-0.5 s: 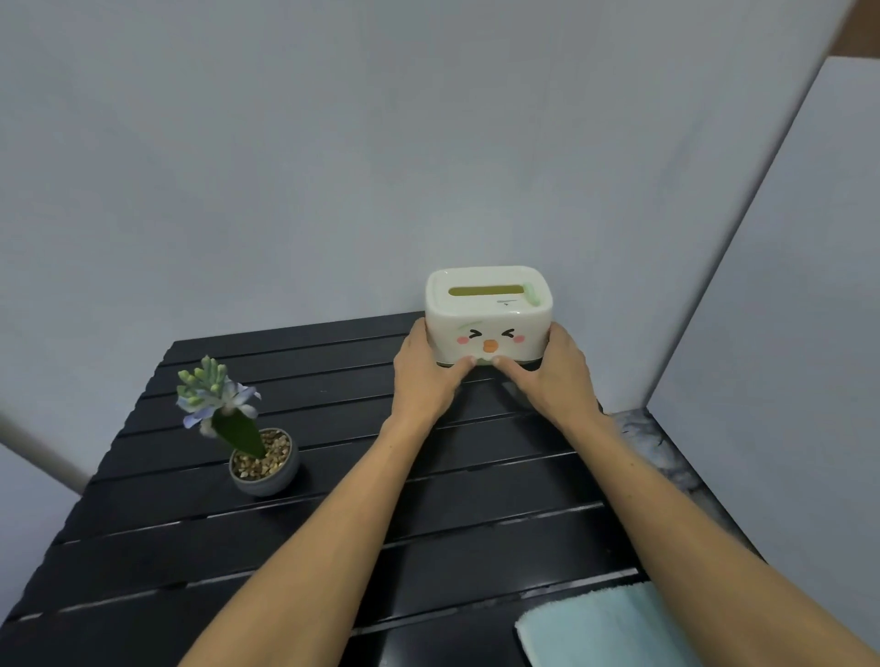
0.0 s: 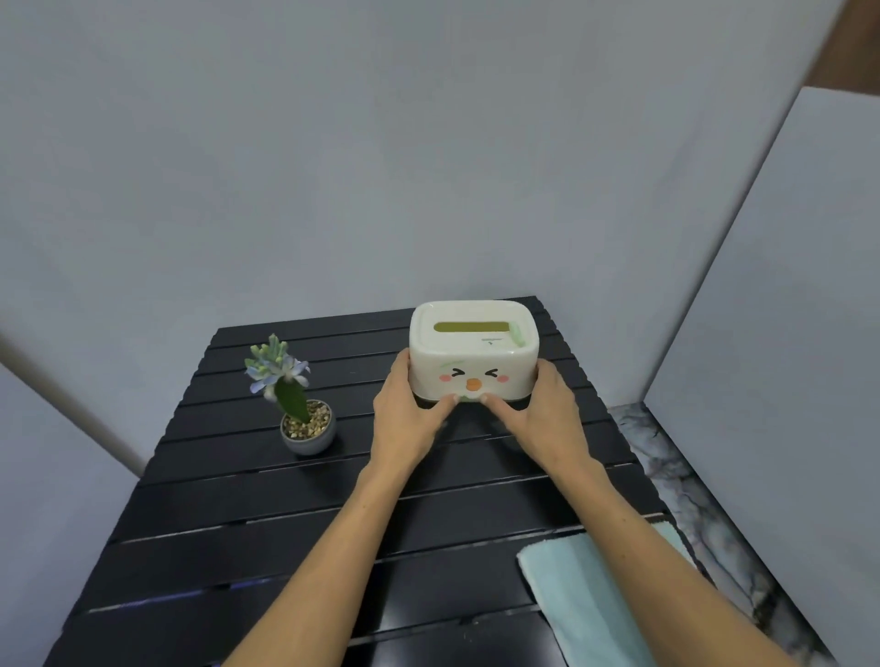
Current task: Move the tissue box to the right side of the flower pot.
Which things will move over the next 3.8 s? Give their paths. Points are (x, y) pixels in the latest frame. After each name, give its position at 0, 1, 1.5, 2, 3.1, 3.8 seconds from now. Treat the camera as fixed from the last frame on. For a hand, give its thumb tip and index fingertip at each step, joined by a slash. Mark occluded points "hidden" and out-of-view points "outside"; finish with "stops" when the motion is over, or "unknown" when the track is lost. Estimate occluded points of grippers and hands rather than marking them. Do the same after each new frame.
cream tissue box with a cartoon face: (474, 349) (429, 414) (424, 428) (425, 433) (416, 402) (413, 385)
left hand: (460, 397)/(424, 349) (411, 475)/(374, 409) (408, 491)/(369, 426) (413, 492)/(363, 389) (392, 465)/(350, 382) (384, 444)/(350, 367)
right hand: (481, 397)/(528, 366) (447, 471)/(500, 430) (444, 489)/(498, 443) (447, 494)/(499, 388) (454, 456)/(477, 355) (447, 439)/(469, 340)

